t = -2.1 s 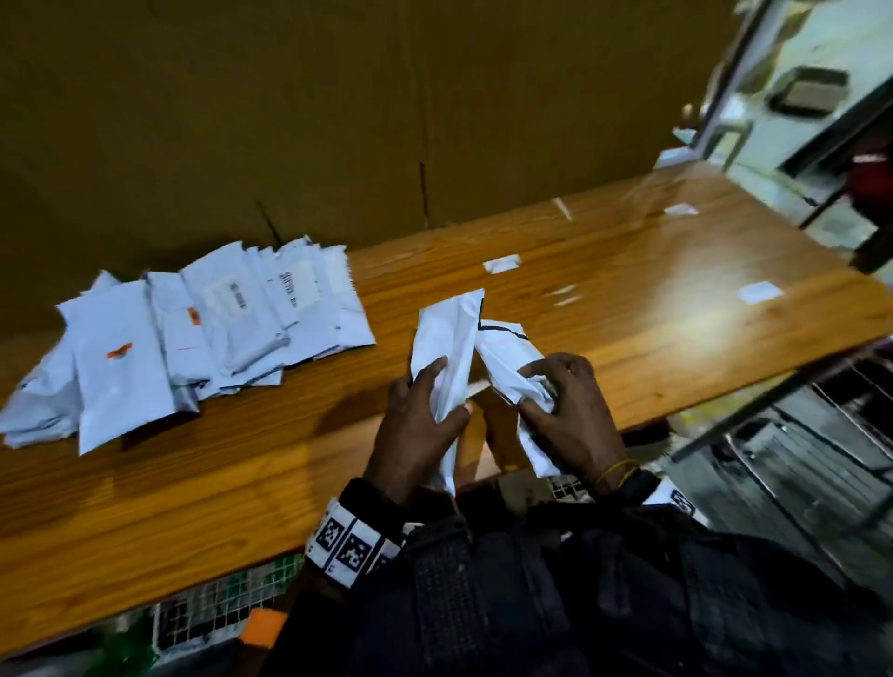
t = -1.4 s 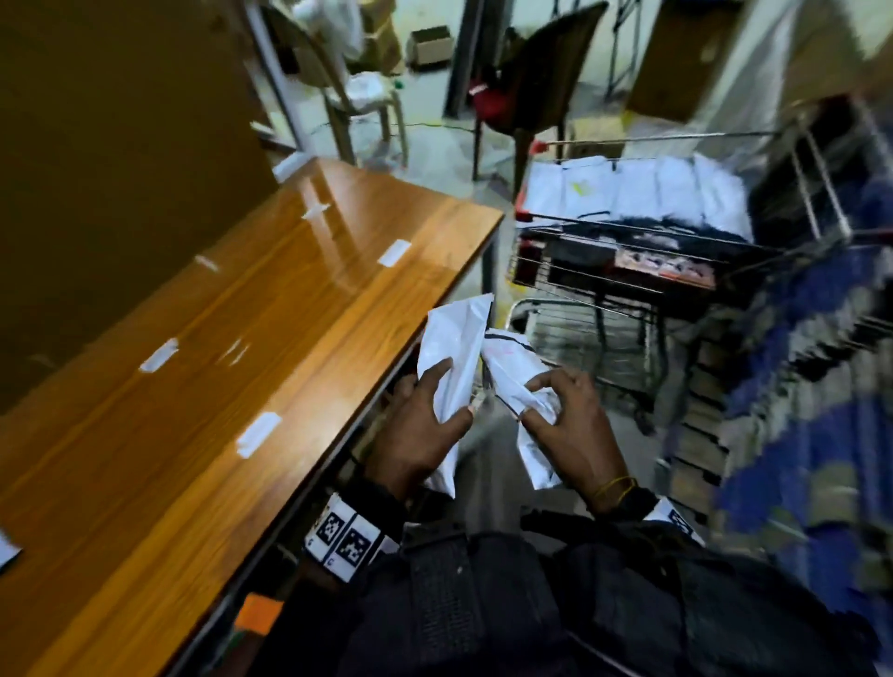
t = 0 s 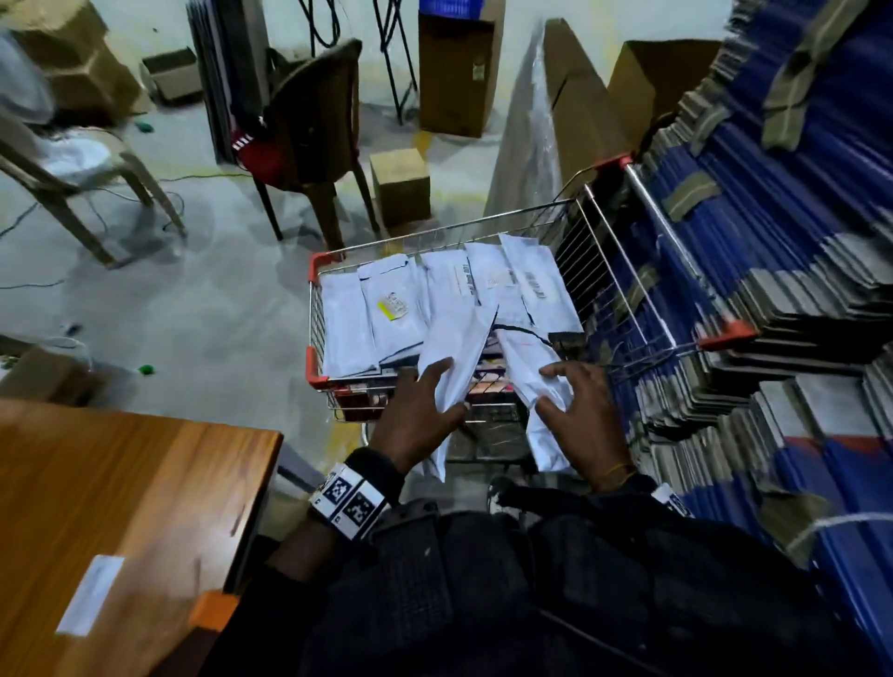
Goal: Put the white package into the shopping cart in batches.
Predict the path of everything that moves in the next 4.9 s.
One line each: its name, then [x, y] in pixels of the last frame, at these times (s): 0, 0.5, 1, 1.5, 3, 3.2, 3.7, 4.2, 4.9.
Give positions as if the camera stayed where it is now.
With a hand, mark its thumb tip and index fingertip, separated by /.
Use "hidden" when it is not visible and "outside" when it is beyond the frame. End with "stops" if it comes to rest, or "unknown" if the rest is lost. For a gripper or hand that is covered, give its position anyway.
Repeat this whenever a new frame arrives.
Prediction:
plain white package: [452, 366] [508, 247] [528, 219] [520, 232] [516, 344] hidden hidden hidden hidden
white package with black stripe: [536, 384] [563, 257] [559, 236] [555, 244] [558, 362] hidden hidden hidden hidden
left hand: [464, 402]/[450, 354] [506, 294]/[483, 274] [528, 271]/[501, 248] [522, 287]/[505, 266] outside outside outside unknown
right hand: [543, 401]/[541, 374] [555, 291]/[556, 272] [531, 279]/[544, 246] [522, 285]/[522, 265] [348, 646]/[314, 643] outside outside unknown

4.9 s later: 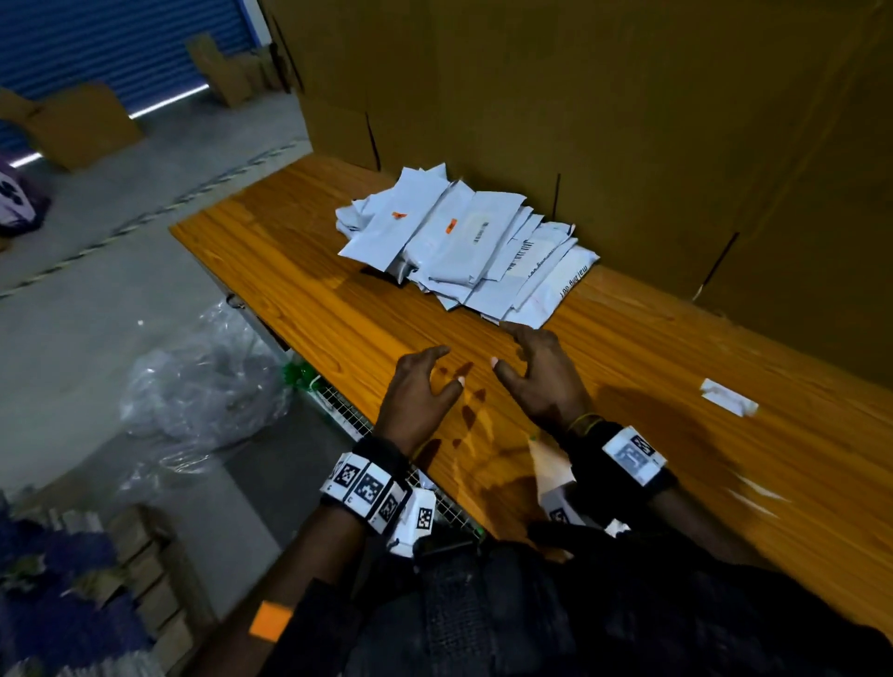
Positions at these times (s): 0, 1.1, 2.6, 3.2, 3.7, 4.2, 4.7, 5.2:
white package with orange triangle mark: [395, 219] [391, 202] [408, 240] [430, 378] outside outside outside hidden
white package with shipping label: [476, 237] [473, 224] [466, 250] [509, 408] outside outside hidden hidden
left hand: [460, 374]/[445, 338] [417, 225]/[410, 196] [426, 272]/[422, 233] [447, 408]/[460, 361] outside/[615, 661] outside outside unknown
right hand: [492, 356]/[501, 320] [434, 249]/[463, 221] [454, 281]/[484, 249] [490, 443]/[537, 409] outside outside unknown

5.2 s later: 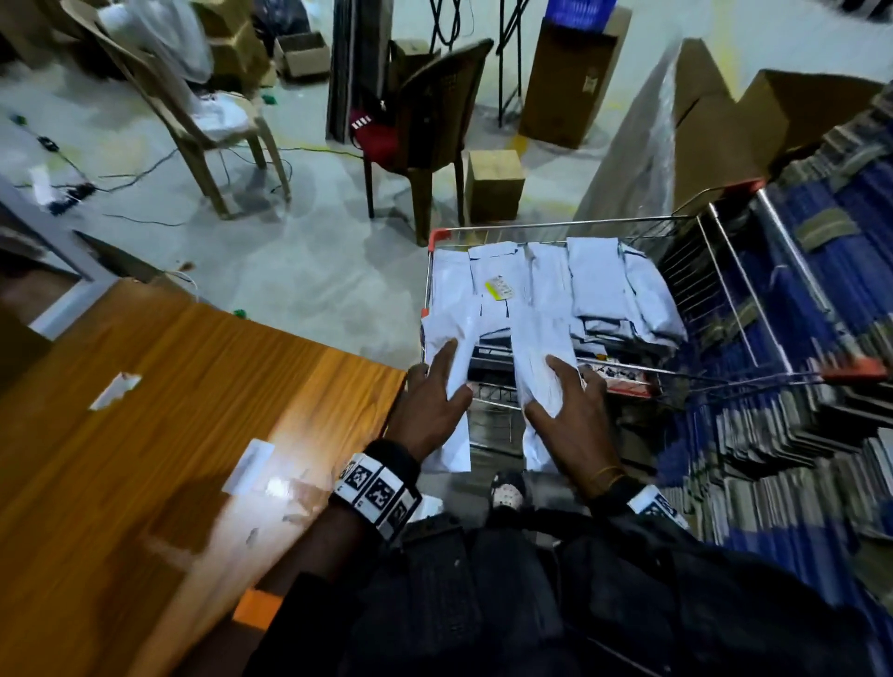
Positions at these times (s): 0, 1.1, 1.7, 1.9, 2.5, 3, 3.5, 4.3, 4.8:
white package with orange triangle mark: [449, 374] [456, 277] [455, 285] [458, 277] [456, 288] stops
white package with shipping label: [544, 374] [509, 275] [508, 280] [509, 275] [506, 283] stops
left hand: [470, 382]/[450, 338] [479, 282]/[461, 259] [480, 298]/[466, 260] [476, 288]/[462, 257] [393, 348]/[382, 342] outside outside outside unknown
right hand: [531, 402]/[550, 359] [490, 284]/[507, 260] [485, 305]/[488, 265] [484, 286]/[489, 259] [408, 328]/[399, 321] [268, 651]/[252, 640] outside outside unknown

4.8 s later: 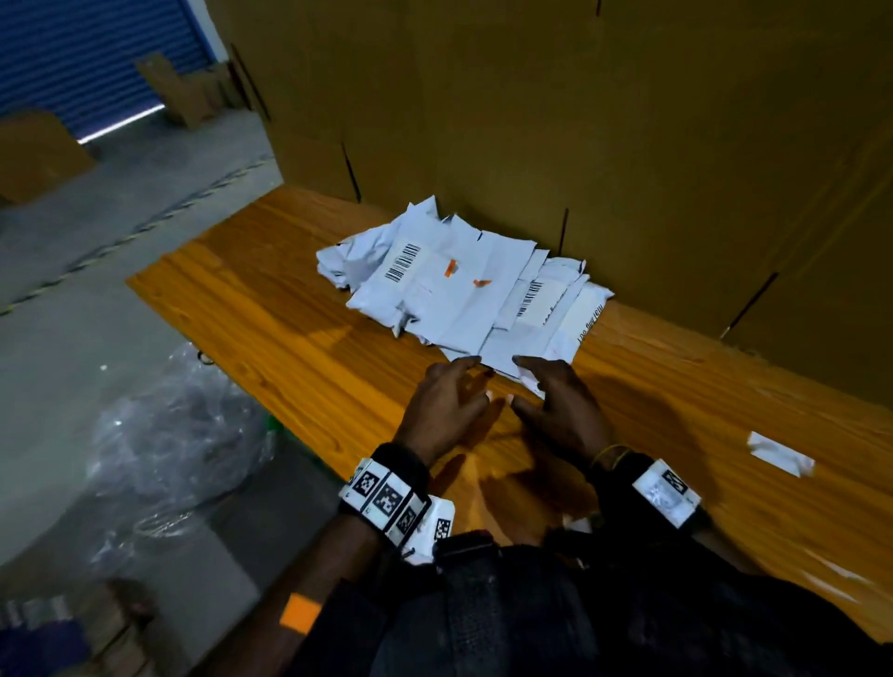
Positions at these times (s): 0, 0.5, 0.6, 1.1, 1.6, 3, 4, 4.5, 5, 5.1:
white package with barcode and lettering: [396, 269] [402, 262] [406, 261] [404, 263] [398, 264] [521, 493] outside hidden hidden hidden
glossy white package with orange sticker: [441, 276] [441, 276] [443, 270] [461, 278] [461, 277] [597, 494] hidden hidden hidden hidden
left hand: [487, 389]/[477, 352] [402, 280]/[411, 249] [400, 279]/[407, 247] [428, 281]/[402, 239] [415, 274]/[399, 246] [545, 522]/[543, 448] unknown
right hand: [509, 398]/[515, 358] [433, 302]/[439, 276] [423, 296]/[428, 273] [433, 290]/[465, 276] [421, 301]/[459, 272] [546, 542]/[616, 498] unknown

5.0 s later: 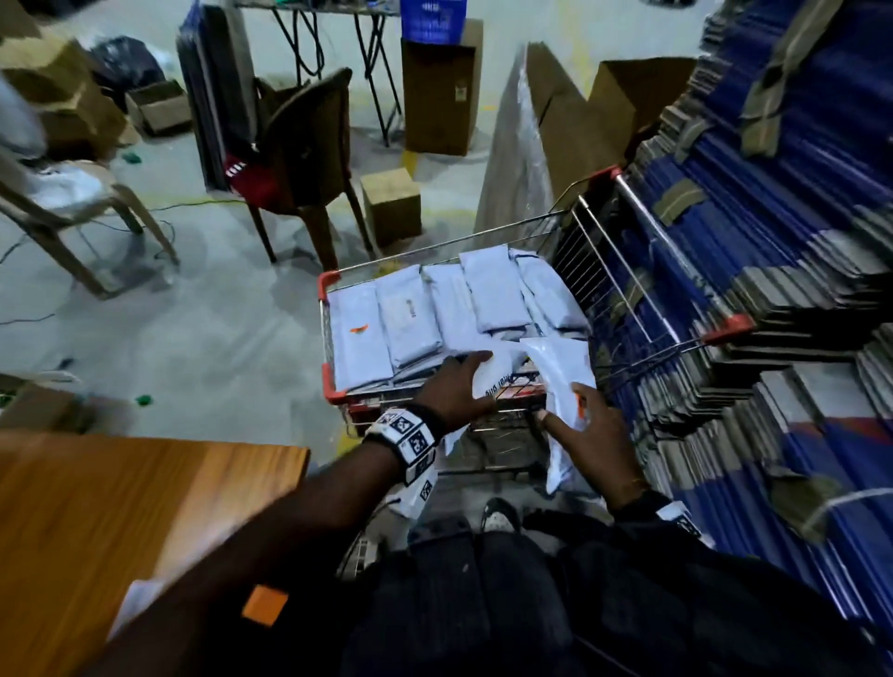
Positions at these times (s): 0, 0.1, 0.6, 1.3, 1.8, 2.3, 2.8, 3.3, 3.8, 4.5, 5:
white package with barcode and lettering: [488, 377] [512, 357] [560, 349] hidden hidden hidden hidden hidden hidden hidden hidden
glossy white package with orange sticker: [564, 394] [580, 380] [619, 328] [524, 351] [528, 365] [527, 366] [529, 353] [521, 369] stops
left hand: [496, 399]/[487, 351] [517, 380]/[514, 337] [555, 360]/[556, 354] [499, 352]/[495, 333] [535, 358]/[520, 374] [537, 362]/[521, 378] [523, 344]/[515, 340] [445, 430]/[442, 412] outside outside unknown
right hand: [544, 413]/[572, 382] [560, 396]/[586, 369] [610, 345]/[617, 315] [553, 365]/[524, 338] [547, 354]/[554, 365] [547, 360]/[548, 361] [537, 345]/[528, 340] [456, 421]/[443, 417] outside outside unknown

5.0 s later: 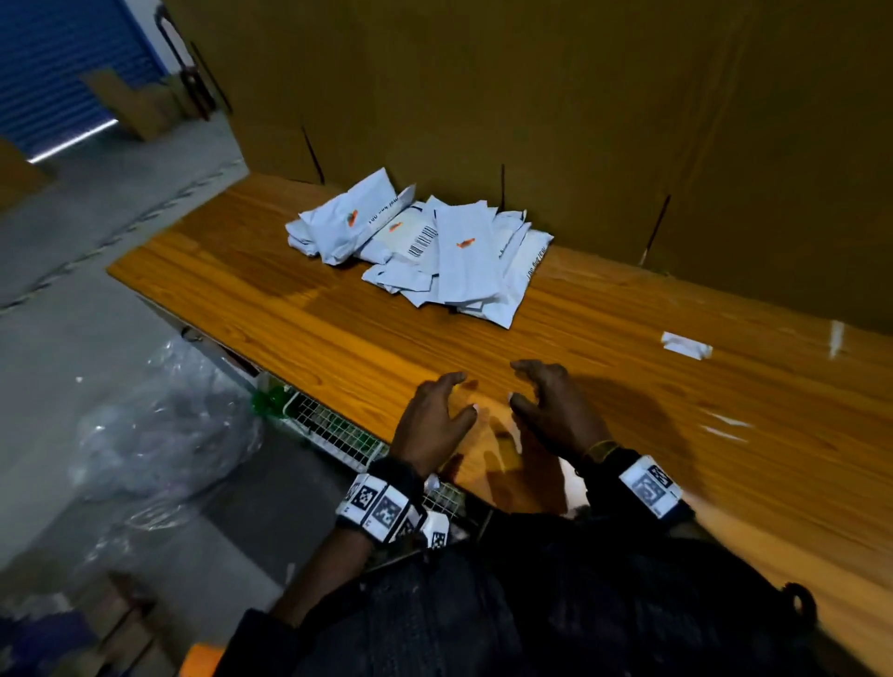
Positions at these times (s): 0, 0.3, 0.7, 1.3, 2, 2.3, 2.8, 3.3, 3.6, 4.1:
small white package: hidden hidden hidden [423, 261] [452, 252] [450, 248] [486, 265] [638, 450] [785, 660] outside
flat white package with orange mark: [466, 251] [466, 251] [466, 251] [463, 231] [499, 248] [507, 254] [545, 304] [716, 535] outside outside
left hand: [476, 404]/[466, 369] [473, 354]/[455, 319] [441, 300]/[428, 265] [414, 258]/[406, 231] [486, 244]/[475, 218] [473, 242]/[468, 215] [487, 280]/[498, 254] [639, 489]/[662, 446] outside/[833, 662] outside
right hand: [509, 396]/[512, 362] [506, 353]/[514, 321] [466, 285]/[491, 259] [447, 265]/[473, 228] [481, 254]/[512, 238] [496, 266]/[523, 244] [535, 319]/[567, 291] [694, 556]/[763, 535] outside outside

